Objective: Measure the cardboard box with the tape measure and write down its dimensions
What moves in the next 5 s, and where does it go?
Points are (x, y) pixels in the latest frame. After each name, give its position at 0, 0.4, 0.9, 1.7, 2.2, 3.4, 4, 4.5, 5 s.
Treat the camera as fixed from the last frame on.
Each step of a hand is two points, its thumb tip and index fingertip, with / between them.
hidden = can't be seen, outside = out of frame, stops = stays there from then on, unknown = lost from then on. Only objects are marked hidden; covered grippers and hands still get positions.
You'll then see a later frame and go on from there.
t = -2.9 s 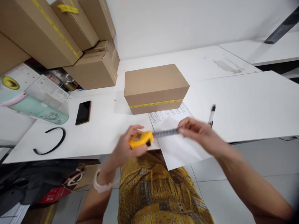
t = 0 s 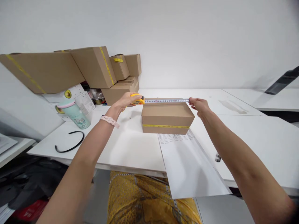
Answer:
yellow tape measure: (138, 100) (170, 155) (183, 146) (153, 138) (141, 123) (174, 164) (178, 166) (178, 166) (176, 178)
cardboard box with yellow tape stripe: (167, 116) (167, 116) (167, 116) (167, 116) (167, 113) stops
left hand: (143, 96)/(141, 98) (171, 144)/(172, 144) (185, 128)/(187, 138) (159, 136)/(155, 129) (142, 118)/(140, 117) (180, 161)/(179, 155) (187, 170)/(180, 162) (186, 170)/(180, 162) (185, 192)/(179, 171)
right hand: (188, 98)/(191, 101) (169, 97)/(171, 97) (165, 98)/(169, 98) (186, 96)/(184, 98) (191, 108)/(190, 103) (181, 96)/(173, 91) (181, 96)/(171, 94) (180, 97)/(171, 94) (173, 103)/(176, 97)

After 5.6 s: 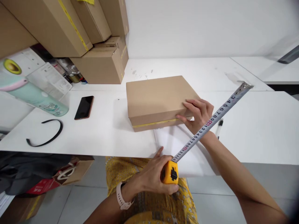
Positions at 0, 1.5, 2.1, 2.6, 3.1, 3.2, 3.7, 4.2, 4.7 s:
yellow tape measure: (171, 173) (143, 152) (129, 130) (126, 132) stops
cardboard box with yellow tape stripe: (161, 102) (166, 94) stops
black and clear pen: (219, 129) (218, 134) (244, 141) (191, 130) (187, 125) (190, 121) (187, 121) stops
left hand: (179, 193)/(175, 163) (148, 158)/(138, 132) (134, 131)/(129, 120) (173, 147)/(171, 136) (175, 147)/(170, 134) stops
right hand: (177, 114)/(182, 102) (215, 128)/(215, 124) (237, 134)/(231, 127) (187, 120)/(175, 124) (168, 123)/(171, 124) (170, 122)/(174, 125) stops

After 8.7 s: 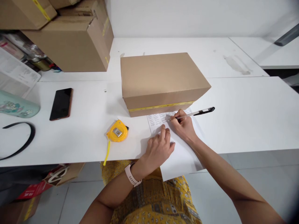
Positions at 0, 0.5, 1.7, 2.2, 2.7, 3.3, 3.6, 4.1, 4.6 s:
yellow tape measure: (117, 132) (117, 132) (121, 132) (120, 133) (152, 181) (89, 86) (95, 72) (102, 71) (101, 71)
black and clear pen: (192, 114) (230, 126) (216, 123) stops
left hand: (172, 142)/(168, 129) (171, 142)/(167, 130) (127, 136)/(115, 123) (126, 139)/(114, 127) (154, 195)/(154, 161) (82, 79)/(96, 83) (94, 61)/(103, 69) (98, 61)/(107, 71) (98, 60)/(108, 69)
right hand: (171, 118)/(175, 120) (215, 114)/(213, 112) (228, 118)/(222, 115) (240, 116)/(238, 110) (183, 170)/(165, 159) (232, 61)/(230, 70) (200, 63)/(200, 70) (189, 64)/(186, 72) (190, 64)/(192, 74)

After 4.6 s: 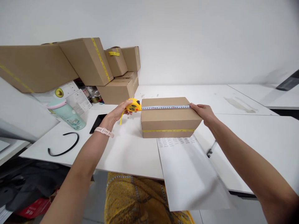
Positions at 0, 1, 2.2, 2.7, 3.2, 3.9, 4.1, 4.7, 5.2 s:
yellow tape measure: (133, 106) (185, 150) (139, 119) (174, 159) (181, 164) (177, 191) (177, 191) (179, 186) (172, 184)
cardboard box with yellow tape stripe: (170, 117) (170, 117) (171, 108) (170, 107) (170, 108) (167, 122) (168, 119) (170, 113) (170, 113)
left hand: (134, 101)/(137, 105) (196, 144)/(190, 142) (149, 123)/(142, 111) (184, 171)/(179, 151) (194, 179)/(185, 158) (185, 214)/(178, 173) (185, 214)/(178, 173) (185, 215)/(185, 177) (178, 210)/(168, 165)
right hand: (188, 104)/(191, 110) (175, 97)/(175, 103) (189, 87)/(189, 94) (188, 91)/(181, 87) (187, 92)/(176, 90) (182, 118)/(185, 110) (180, 128)/(183, 119) (271, 128)/(228, 125) (181, 168)/(182, 175)

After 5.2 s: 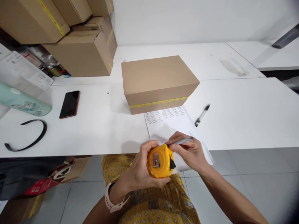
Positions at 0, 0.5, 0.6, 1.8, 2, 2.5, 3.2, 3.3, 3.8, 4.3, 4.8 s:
yellow tape measure: (160, 162) (132, 90) (135, 82) stops
black and clear pen: (202, 116) (202, 116) (200, 117) (190, 115) (190, 111) (188, 111) (229, 116) (229, 116) (198, 109) (188, 112) (188, 112)
left hand: (167, 181)/(156, 144) (145, 105)/(129, 75) (147, 96)/(132, 69) (169, 146)/(167, 128) (169, 146)/(167, 129) (169, 145)/(166, 130) stops
right hand: (170, 146)/(171, 153) (197, 106)/(206, 108) (197, 107)/(203, 108) (170, 112)/(174, 113) (169, 114)/(174, 117) (169, 117)/(174, 119) (214, 106)/(218, 116) (215, 107)/(218, 116) (175, 109)/(180, 113) (168, 117)/(173, 120) (168, 117)/(173, 120)

